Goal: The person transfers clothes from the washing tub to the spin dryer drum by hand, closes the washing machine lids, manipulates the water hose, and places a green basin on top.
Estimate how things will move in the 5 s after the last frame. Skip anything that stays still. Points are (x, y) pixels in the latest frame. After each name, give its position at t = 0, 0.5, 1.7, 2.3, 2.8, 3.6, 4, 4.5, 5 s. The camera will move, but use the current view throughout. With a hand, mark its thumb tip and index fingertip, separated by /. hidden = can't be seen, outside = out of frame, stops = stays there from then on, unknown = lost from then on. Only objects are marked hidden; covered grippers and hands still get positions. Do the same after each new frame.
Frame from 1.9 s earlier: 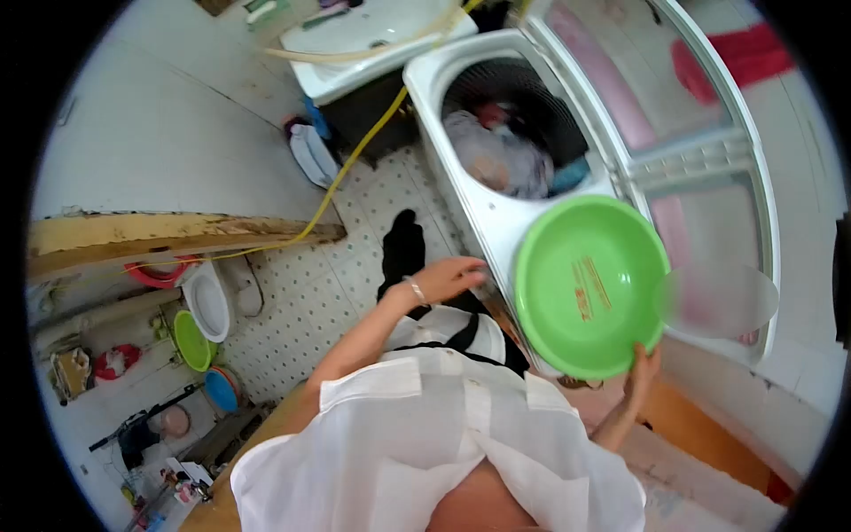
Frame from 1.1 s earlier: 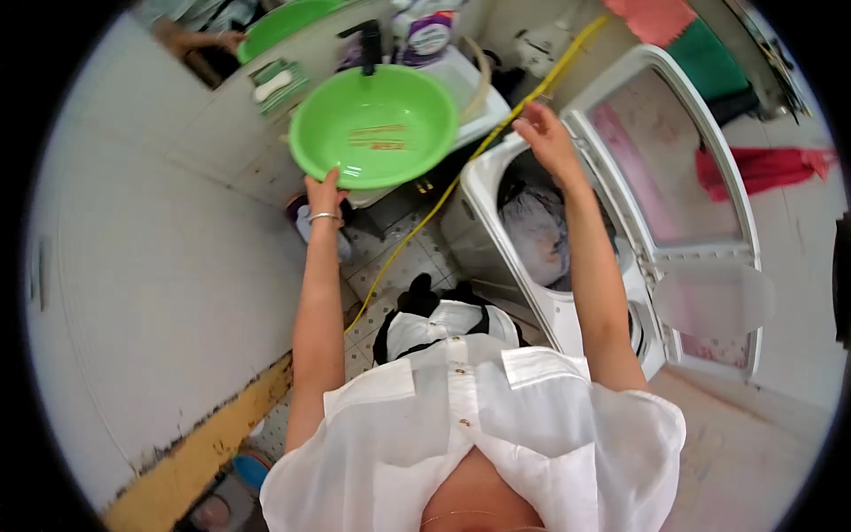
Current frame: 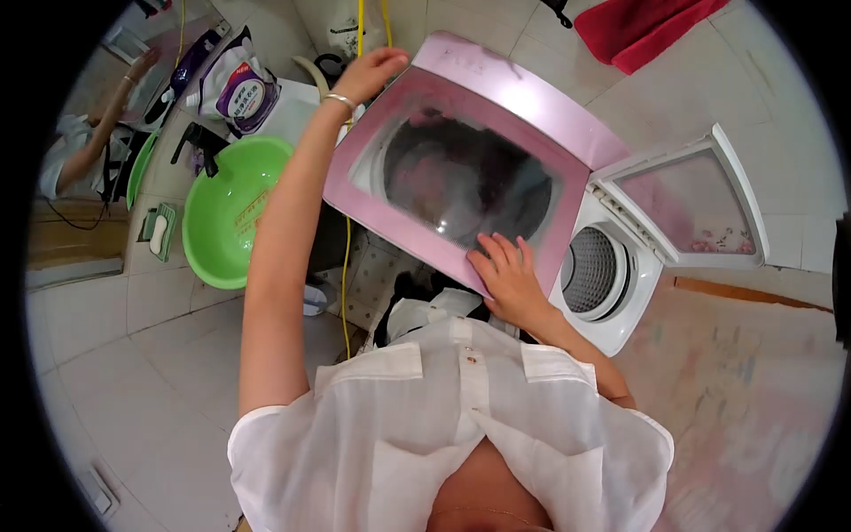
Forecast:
large pink washer lid with window: (459, 180) (480, 184) (444, 188) (452, 203) (499, 171) (576, 124) stops
dark red patterned garment: hidden hidden hidden hidden hidden (423, 162) (439, 169) (524, 186) (684, 275)
left hand: (402, 61)/(402, 59) (429, 57)/(411, 60) (381, 226)/(349, 215) (388, 216)/(343, 193) unknown
right hand: (490, 295)/(476, 256) (528, 221)/(518, 199) (544, 115)/(551, 110) (562, 167)/(577, 151) unknown

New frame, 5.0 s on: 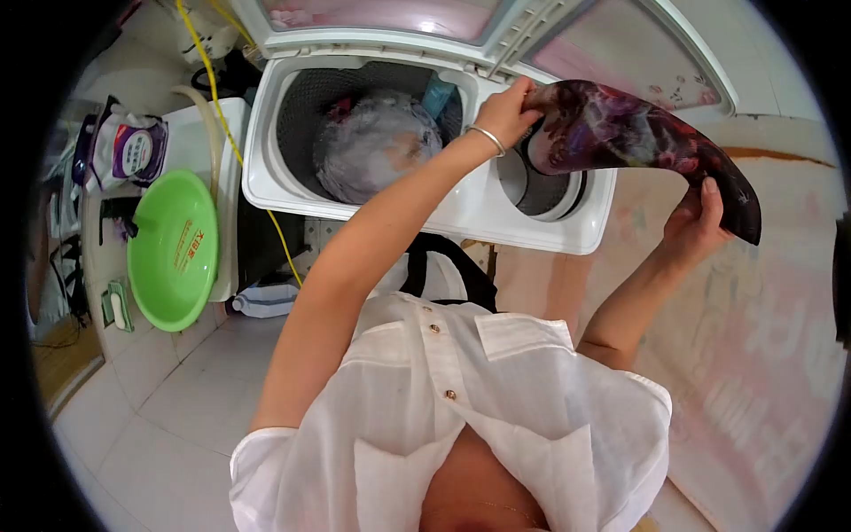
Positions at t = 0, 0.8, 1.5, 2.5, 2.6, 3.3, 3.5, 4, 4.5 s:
dark red patterned garment: (638, 136) (527, 159) hidden hidden hidden hidden hidden hidden hidden
pink and grey garment: (340, 108) (340, 108) hidden (541, 159) (529, 168) (513, 176) stops
grey printed cloth: (376, 146) (376, 146) (376, 146) (375, 148) (375, 141) (381, 143) (346, 133) (292, 90) (440, 75)
left hand: (536, 115)/(526, 93) (436, 139)/(435, 122) (302, 171)/(294, 161) (384, 160)/(382, 150) (409, 171)/(414, 156) (372, 171)/(374, 164) (340, 117)/(331, 104) unknown
right hand: (705, 178)/(713, 161) (532, 168)/(536, 162) (340, 123)/(328, 115) (579, 170)/(581, 159) (555, 178)/(555, 167) (502, 170)/(498, 159) (398, 165)/(411, 121) (357, 85)/(361, 44) (658, 10)/outside

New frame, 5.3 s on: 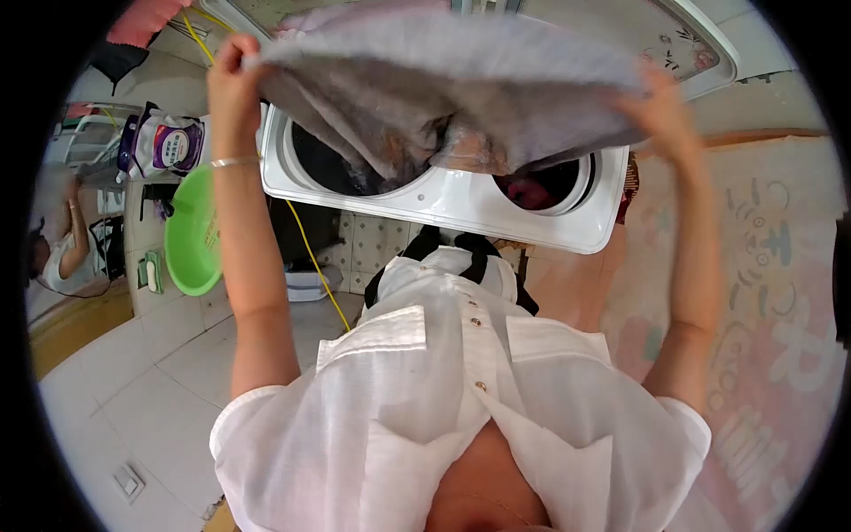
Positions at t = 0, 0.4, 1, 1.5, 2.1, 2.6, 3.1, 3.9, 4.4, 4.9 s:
grey printed cloth: (445, 93) (422, 143) (450, 153) (495, 129) (450, 149) (478, 139) (440, 151) (433, 154) (416, 167) (358, 107)
left hand: (268, 63)/(256, 57) (392, 202)/(399, 199) (424, 135)/(422, 117) (652, 154)/(675, 138) (438, 141)/(434, 145) (531, 138)/(526, 127) (393, 151)/(390, 150) (394, 145)/(411, 151) (370, 149)/(389, 158) (385, 64)/(398, 54)
right hand: (611, 100)/(623, 75) (446, 143)/(454, 114) (472, 118)/(482, 118) (636, 118)/(630, 115) (459, 126)/(475, 106) (580, 148)/(593, 148) (453, 104)/(460, 93) (421, 134)/(425, 110) (398, 177)/(392, 155) (482, 80)/(406, 45)

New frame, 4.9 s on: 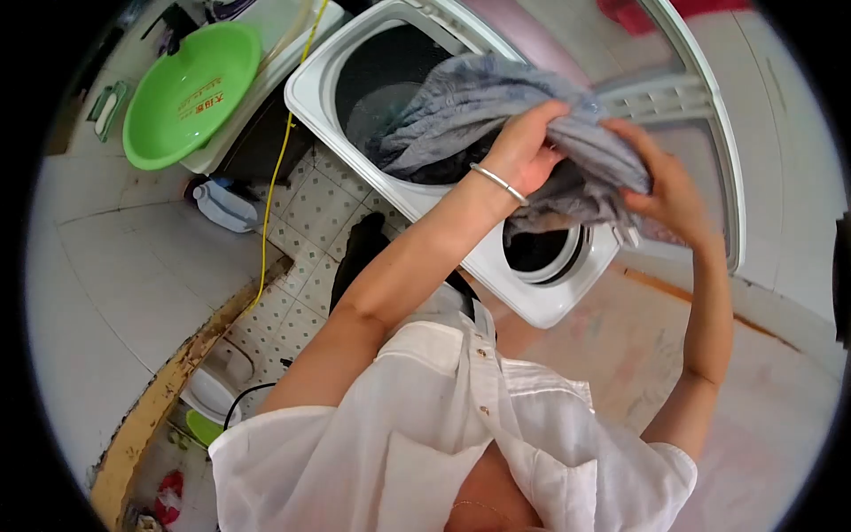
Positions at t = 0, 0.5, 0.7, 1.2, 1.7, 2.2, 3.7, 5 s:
grey printed cloth: (519, 120) (530, 185) (507, 180) (502, 191) (495, 194) (541, 179) (515, 228) (515, 228)
left hand: (566, 109)/(572, 106) (584, 259)/(570, 242) (550, 204)/(535, 206) (489, 128)/(488, 131) (474, 128)/(470, 131) (584, 198)/(583, 190) (518, 139)/(520, 139) (605, 127)/(614, 96)
right hand: (627, 196)/(611, 126) (547, 266)/(574, 243) (503, 251)/(506, 234) (518, 161)/(548, 142) (526, 193)/(545, 168) (562, 229)/(593, 203) (557, 286)/(563, 275) (530, 168)/(610, 148)

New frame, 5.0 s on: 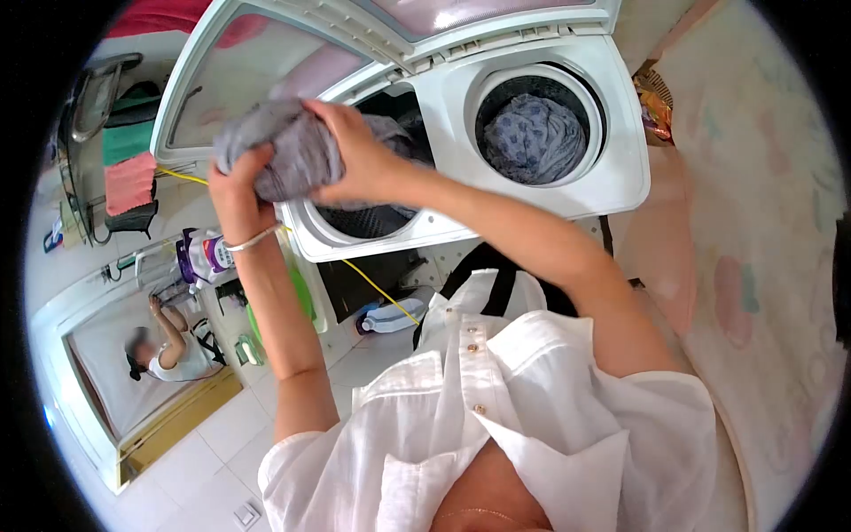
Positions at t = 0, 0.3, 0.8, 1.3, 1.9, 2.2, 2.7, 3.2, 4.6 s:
grey printed cloth: (293, 150) (416, 89) (473, 122) (484, 117) (445, 91) (464, 111) (480, 119) (468, 103) (443, 137)
left hand: (262, 150)/(248, 125) (275, 25)/(262, 9) (408, 106)/(411, 111) (422, 105)/(433, 103) (438, 92)/(418, 69) (392, 112)/(400, 118) (427, 116)/(439, 114) (392, 128)/(386, 113) (362, 138)/(375, 129)
right hand: (320, 199)/(312, 104) (431, 46)/outside (554, 162)/(544, 159) (446, 138)/(431, 94) (456, 95)/(430, 57) (525, 116)/(501, 71) (460, 140)/(443, 98) (539, 70)/(508, 57) (512, 118)/(504, 110)

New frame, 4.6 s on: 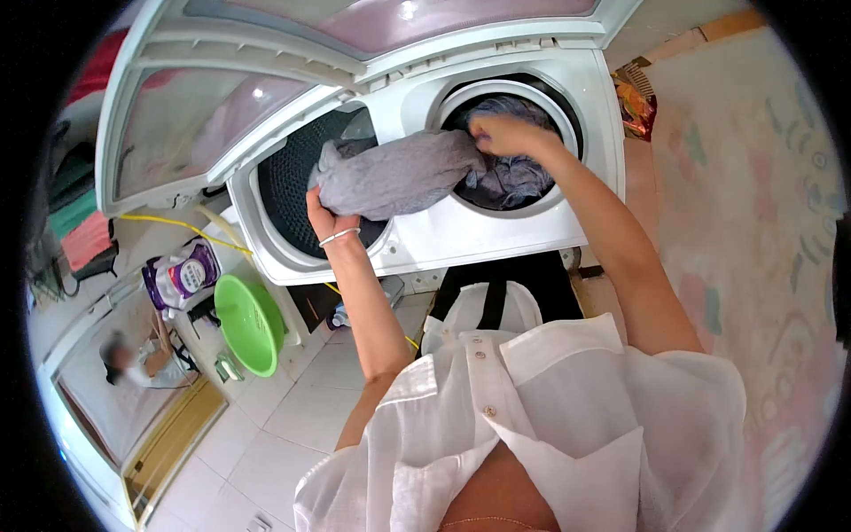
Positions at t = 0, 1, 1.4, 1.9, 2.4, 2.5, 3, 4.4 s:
grey printed cloth: (406, 173) (433, 149) (416, 163) (505, 147) (497, 148) (491, 145) (488, 142) (511, 156)
grey printed cloth: hidden hidden hidden (373, 176) hidden hidden hidden (276, 204)
left hand: (318, 179)/(331, 163) (371, 120)/(396, 119) (322, 186)/(330, 152) (452, 148)/(453, 118) (359, 149)/(363, 148) (371, 166)/(372, 165) (384, 200)/(383, 197) (212, 235)/(205, 213)
right hand: (483, 150)/(474, 137) (448, 174)/(413, 140) (496, 128)/(450, 128) (530, 184)/(525, 185) (517, 169)/(474, 152) (505, 168)/(466, 148) (502, 178)/(460, 140) (457, 166)/(435, 127)

